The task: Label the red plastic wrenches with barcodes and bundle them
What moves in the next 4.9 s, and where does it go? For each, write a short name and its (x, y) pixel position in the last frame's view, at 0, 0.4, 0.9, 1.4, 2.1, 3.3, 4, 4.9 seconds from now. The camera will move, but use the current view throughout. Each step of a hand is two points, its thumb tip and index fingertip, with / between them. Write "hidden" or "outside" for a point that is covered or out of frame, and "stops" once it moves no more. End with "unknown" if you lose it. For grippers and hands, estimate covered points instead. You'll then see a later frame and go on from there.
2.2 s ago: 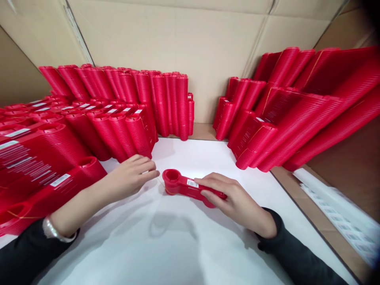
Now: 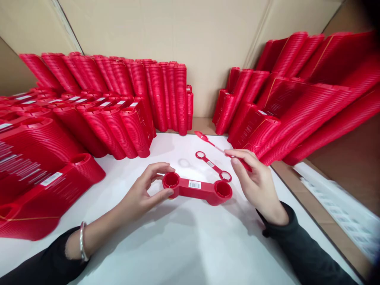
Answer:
stack of red plastic wrenches: (196, 189) (194, 189) (195, 186) (198, 186) (189, 185) (222, 164) (191, 182) (191, 184)
red plastic wrench with barcode: (221, 150) (194, 184) hidden hidden hidden hidden hidden hidden
red plastic wrench with barcode: hidden hidden hidden hidden hidden (194, 188) (180, 168) (180, 168)
left hand: (170, 187)/(170, 169) (170, 189)/(176, 178) (175, 193)/(174, 161) (174, 197)/(177, 167) (176, 199)/(178, 166) (175, 189)/(175, 165) (178, 198)/(181, 177) (177, 200)/(181, 177)
right hand: (231, 161)/(223, 156) (207, 193)/(200, 190) (207, 189)/(199, 180) (210, 192)/(203, 186) (202, 193)/(201, 187) (230, 181)/(240, 178) (201, 189)/(204, 187) (203, 193)/(199, 183)

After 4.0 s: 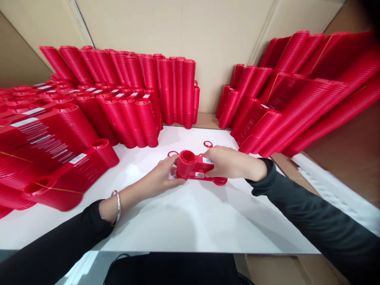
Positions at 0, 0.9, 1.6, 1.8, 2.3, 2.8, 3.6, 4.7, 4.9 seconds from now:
stack of red plastic wrenches: (199, 166) (199, 169) (217, 153) (216, 163) (196, 177) (202, 176) (189, 174) (209, 162) (209, 162)
red plastic wrench with barcode: hidden hidden hidden hidden hidden hidden (189, 167) (239, 122) (242, 120)
red plastic wrench with barcode: hidden hidden (198, 176) (183, 166) (175, 162) (175, 162) (175, 162) hidden hidden
left hand: (188, 180)/(189, 163) (186, 182)/(189, 163) (182, 181)/(190, 159) (169, 170)/(175, 154) (169, 170)/(178, 155) (183, 178)/(195, 170) (167, 159)/(177, 152) (231, 126)/(245, 121) (235, 131)/(252, 109)
right hand: (208, 172)/(211, 171) (209, 177)/(205, 170) (224, 166)/(232, 163) (229, 173)/(231, 171) (206, 184)/(200, 178) (217, 183)/(211, 167) (213, 178)/(208, 160) (260, 110)/(250, 95) (260, 94)/(255, 73)

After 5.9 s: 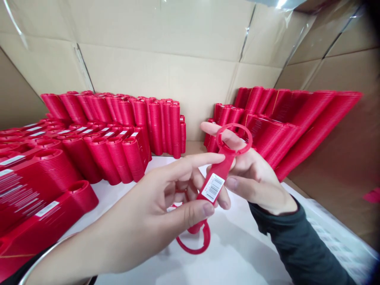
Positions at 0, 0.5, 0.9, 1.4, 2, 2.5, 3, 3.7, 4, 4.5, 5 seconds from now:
red plastic wrench with barcode: (213, 187) (210, 189) (209, 188) (211, 192) (208, 190) (209, 193) (208, 190) (206, 190) (179, 232) outside outside
left hand: (217, 203)/(225, 155) (217, 202)/(227, 159) (212, 200)/(227, 162) (211, 205)/(232, 163) (208, 200)/(229, 168) (213, 204)/(235, 171) (209, 200)/(229, 165) (212, 204)/(228, 166) (194, 254)/(201, 206) outside outside
right hand: (220, 178)/(202, 125) (215, 185)/(200, 133) (215, 186)/(202, 142) (215, 184)/(199, 147) (211, 193)/(212, 162) (214, 189)/(209, 161) (218, 187)/(207, 160) (212, 189)/(206, 161) (186, 227)/(176, 213) outside outside

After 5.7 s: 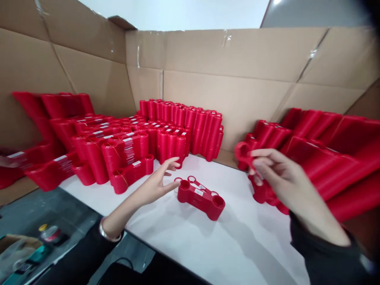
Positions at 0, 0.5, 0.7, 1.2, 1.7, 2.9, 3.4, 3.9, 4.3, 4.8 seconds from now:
stack of red plastic wrenches: (201, 200) (195, 195) (192, 194) (197, 200) (204, 206) (205, 210) (204, 210) (201, 211) stops
red plastic wrench with barcode: (252, 166) (194, 184) (194, 185) (201, 194) hidden hidden hidden hidden hidden hidden
red plastic wrench with barcode: (202, 186) (202, 186) (202, 186) (202, 186) (202, 186) (191, 188) (210, 187) (210, 207) stops
red plastic wrench with barcode: hidden hidden hidden (188, 184) (188, 184) (186, 185) (200, 181) (202, 203) (205, 203) (204, 206)
left hand: (180, 180)/(178, 159) (191, 191)/(192, 168) (192, 189)/(195, 179) (193, 188)/(194, 192) (196, 196)/(196, 200) (196, 202)/(197, 202) (198, 203)/(197, 202) (197, 204)/(195, 198) (198, 206)/(197, 200) (197, 204)/(198, 195)
right hand: (249, 160)/(246, 159) (194, 184)/(190, 185) (192, 188)/(189, 187) (207, 191)/(201, 189) (203, 185)/(203, 187) (187, 190)/(190, 188) (204, 186)/(204, 184) (207, 209)/(206, 207) (209, 210)/(210, 207) (206, 211)/(207, 210)

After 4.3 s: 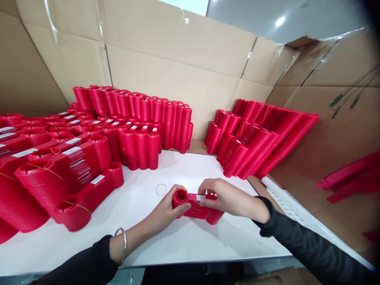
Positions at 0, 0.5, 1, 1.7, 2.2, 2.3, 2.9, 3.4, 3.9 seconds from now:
yellow rubber band: (161, 189) (161, 189) (161, 189) (175, 166) (233, 184) (235, 187) (223, 206) stops
left hand: (191, 203)/(187, 197) (190, 202)/(187, 192) (187, 198)/(186, 197) (187, 198)/(186, 198) (185, 198)/(187, 197) (185, 198)/(187, 198) (189, 204)/(190, 199) stops
right hand: (202, 202)/(201, 199) (199, 204)/(198, 202) (186, 177)/(182, 180) (175, 170)/(173, 167) (237, 182)/(230, 177) (233, 192)/(226, 179) (216, 215)/(213, 202) (217, 211)/(216, 200) (216, 211)/(214, 198)

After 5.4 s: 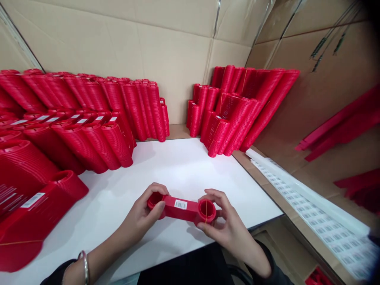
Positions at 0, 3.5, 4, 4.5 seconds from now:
stack of red plastic wrenches: (181, 209) hidden hidden outside
yellow rubber band: (206, 210) hidden hidden outside

